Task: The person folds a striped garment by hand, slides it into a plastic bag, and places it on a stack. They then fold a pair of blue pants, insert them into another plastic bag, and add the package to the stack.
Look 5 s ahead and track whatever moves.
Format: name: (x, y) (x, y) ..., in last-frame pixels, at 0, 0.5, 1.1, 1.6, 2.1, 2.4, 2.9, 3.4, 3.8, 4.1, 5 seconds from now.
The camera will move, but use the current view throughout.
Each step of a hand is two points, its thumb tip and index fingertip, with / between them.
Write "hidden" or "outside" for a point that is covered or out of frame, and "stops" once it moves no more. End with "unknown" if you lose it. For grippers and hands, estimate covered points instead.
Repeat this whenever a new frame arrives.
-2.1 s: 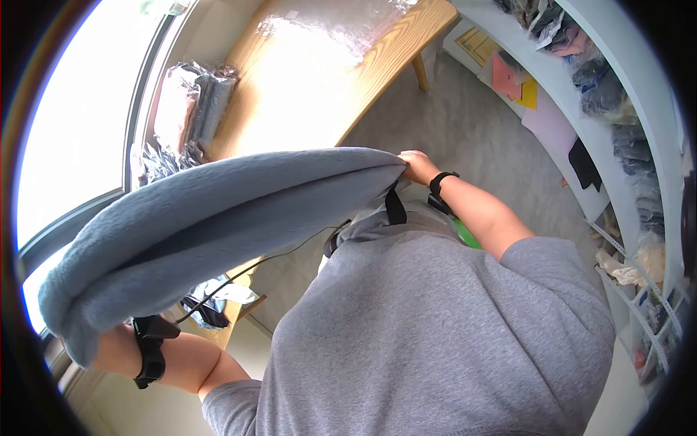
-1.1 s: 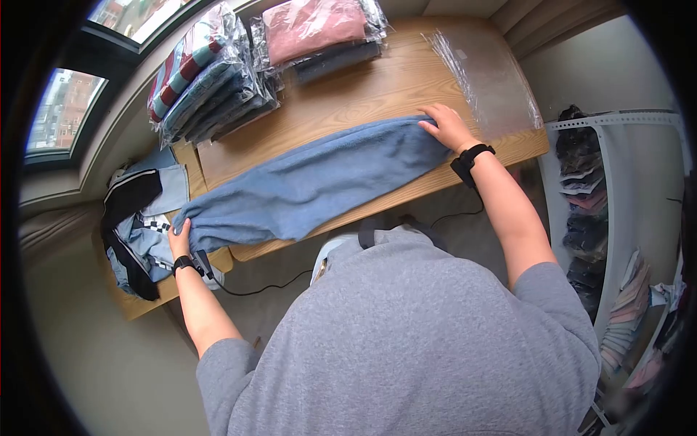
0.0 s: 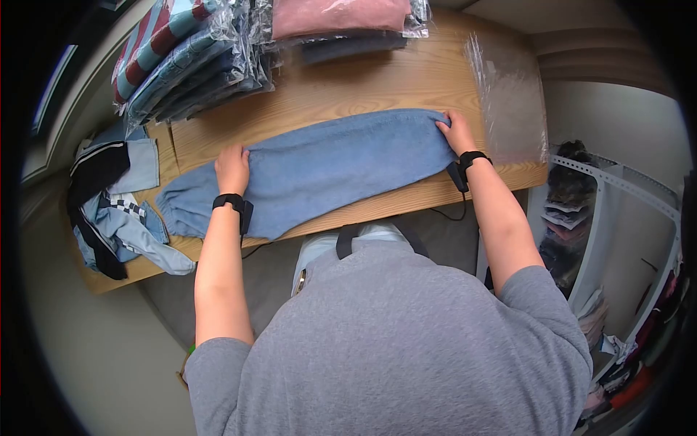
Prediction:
blue fleece pants: (314, 169) (319, 164) (321, 154) (308, 160) (299, 168) (296, 167) (299, 163) (305, 159) (325, 149) (324, 151) (286, 169)
left hand: (247, 153)/(242, 150) (243, 145)/(238, 147) (256, 154)/(246, 148) (293, 221)/(286, 208) (286, 227)/(281, 213) (258, 229)/(252, 211) (227, 217)/(225, 215) (287, 197)/(279, 184) (286, 186)/(281, 178) (285, 185)/(280, 178) unknown
right hand: (437, 124)/(444, 116) (437, 122)/(437, 123) (458, 113)/(463, 115) (437, 106)/(444, 92) (319, 203)/(304, 194) (326, 199)/(310, 191) (333, 178)/(326, 170) (329, 173)/(324, 163) (457, 132)/(468, 131) (459, 123)/(452, 123) (337, 183)/(325, 171)

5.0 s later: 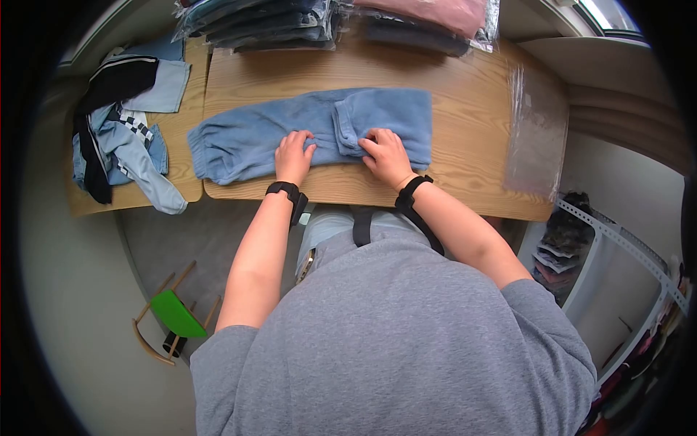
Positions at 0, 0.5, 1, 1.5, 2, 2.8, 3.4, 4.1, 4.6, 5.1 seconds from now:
blue fleece pants: (321, 129) (313, 129) (303, 132) (305, 133) (363, 122) (360, 123) (373, 121) (533, 255) (531, 279) (548, 263)
clear plastic bag: hidden hidden hidden hidden hidden hidden hidden (556, 150) (545, 147) (526, 135)
right hand: (367, 158)/(360, 142) (345, 165)/(335, 145) (334, 167)/(329, 144) (331, 159)/(331, 141) (338, 160)/(337, 144) (407, 125)/(419, 123) (409, 130)/(403, 128) (532, 278)/(532, 262) (535, 304)/(533, 296) (552, 292)/(550, 280)

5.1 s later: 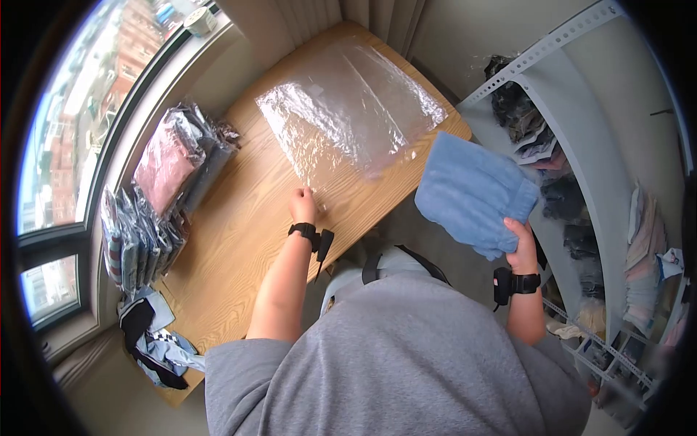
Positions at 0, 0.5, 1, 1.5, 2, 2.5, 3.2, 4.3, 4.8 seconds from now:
blue fleece pants: (475, 194) (370, 240) (325, 240) (323, 240) (321, 212) (360, 226) (375, 246) (341, 229) (321, 170)
clear plastic bag: (327, 125) (287, 177) (288, 173) (288, 173) (288, 173) (288, 173) (289, 174) (272, 190) (299, 159)
left hand: (308, 187)/(310, 194) (303, 253)/(300, 237) (295, 260)/(292, 249) (307, 256)/(281, 246) (350, 250)/(307, 219) (361, 268)/(359, 238) (306, 239)/(303, 222) (303, 243)/(317, 211) (339, 262)/(372, 240)
right hand: (508, 221)/(505, 202) (421, 256)/(410, 218) (358, 228)/(354, 208) (347, 227)/(347, 208) (338, 218)/(341, 199) (385, 232)/(379, 216) (388, 259)/(391, 219) (343, 229)/(335, 212) (331, 193)/(344, 161)

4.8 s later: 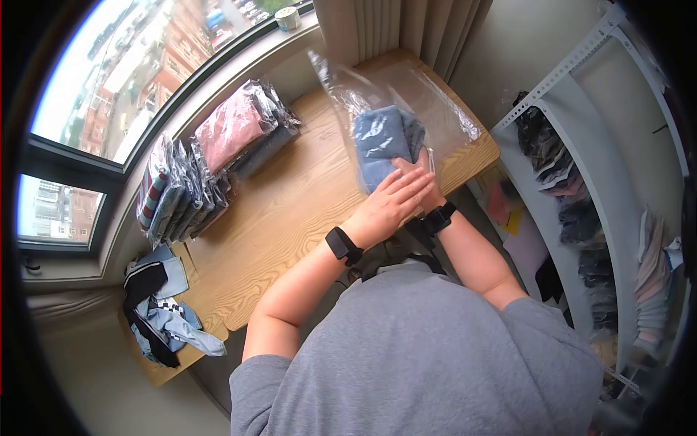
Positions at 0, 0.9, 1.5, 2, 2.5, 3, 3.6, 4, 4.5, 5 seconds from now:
blue fleece pants: (387, 144) (347, 196) (351, 198) (355, 198) (317, 193) (295, 199) (298, 204) (285, 204) (284, 201) (290, 206)
clear plastic bag: (376, 125) (340, 187) (341, 192) (346, 192) (312, 193) (297, 202) (299, 207) (288, 210) stops
left hand: (398, 206)/(432, 182) (359, 253)/(372, 235) (351, 262)/(360, 244) (345, 258)/(338, 257) (343, 258)/(340, 265) (322, 267)/(318, 276) (369, 249)/(358, 230) (366, 254)/(364, 243) (365, 256)/(359, 242) (368, 262)/(351, 242)
right hand: (392, 162)/(404, 141) (373, 186)/(375, 165) (360, 231)/(351, 211) (364, 224)/(352, 207) (333, 208)/(316, 199) (317, 230)/(301, 213) (334, 217)/(344, 209) (309, 199)/(314, 192) (317, 213)/(322, 199) (282, 192)/(282, 172)

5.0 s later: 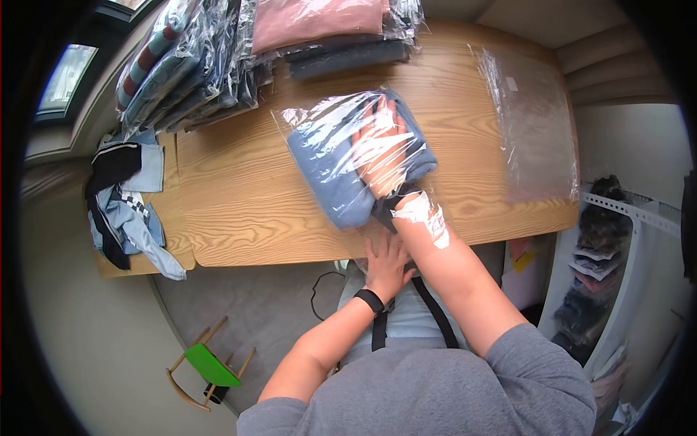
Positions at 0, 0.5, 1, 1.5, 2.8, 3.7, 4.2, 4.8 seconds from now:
blue fleece pants: (357, 157) (356, 158) (342, 158) (328, 160) (344, 125) (348, 121) (348, 126) (347, 137)
clear plastic bag: (362, 166) (363, 168) (356, 176) (347, 178) (350, 147) (354, 148) (355, 147) (357, 162)
left hand: (412, 270)/(406, 237) (406, 271)/(403, 236) (393, 266)/(396, 243) (398, 275)/(397, 249) (345, 178)/(330, 152) (361, 144)/(343, 117) (356, 139)/(315, 125) (297, 233)/(303, 245)
right hand: (355, 130)/(371, 103) (364, 124)/(388, 104) (347, 207)/(314, 193) (341, 193)/(329, 162) (361, 101)/(388, 83) (375, 146)/(385, 122) (373, 150)/(392, 127) (462, 184)/(460, 192)

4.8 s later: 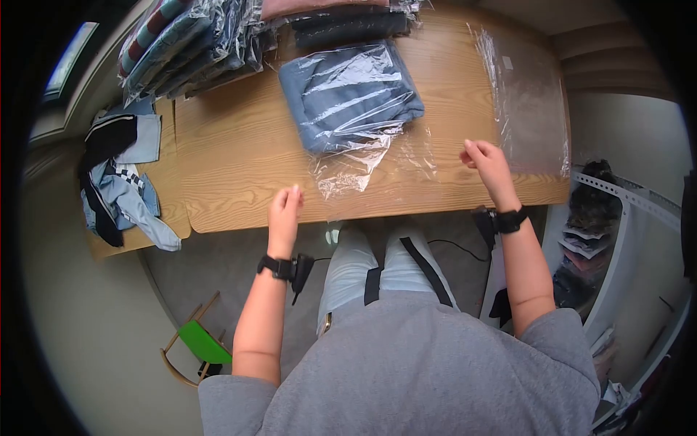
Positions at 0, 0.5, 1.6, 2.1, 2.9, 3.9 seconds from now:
blue fleece pants: (351, 98) (356, 122) (384, 211) (373, 188) (376, 194) (382, 96)
clear plastic bag: (359, 122) (361, 147) (379, 183) (370, 164) (374, 169) (382, 121)
left hand: (299, 188)/(304, 202) (313, 189)/(313, 190) (347, 209)/(340, 185) (369, 211)/(371, 180) (307, 172)/(305, 167) (309, 177)/(305, 165)
right hand: (459, 146)/(456, 155) (430, 168)/(429, 173) (416, 197)/(417, 169) (384, 205)/(376, 179) (426, 165)/(436, 155) (450, 168)/(445, 167)

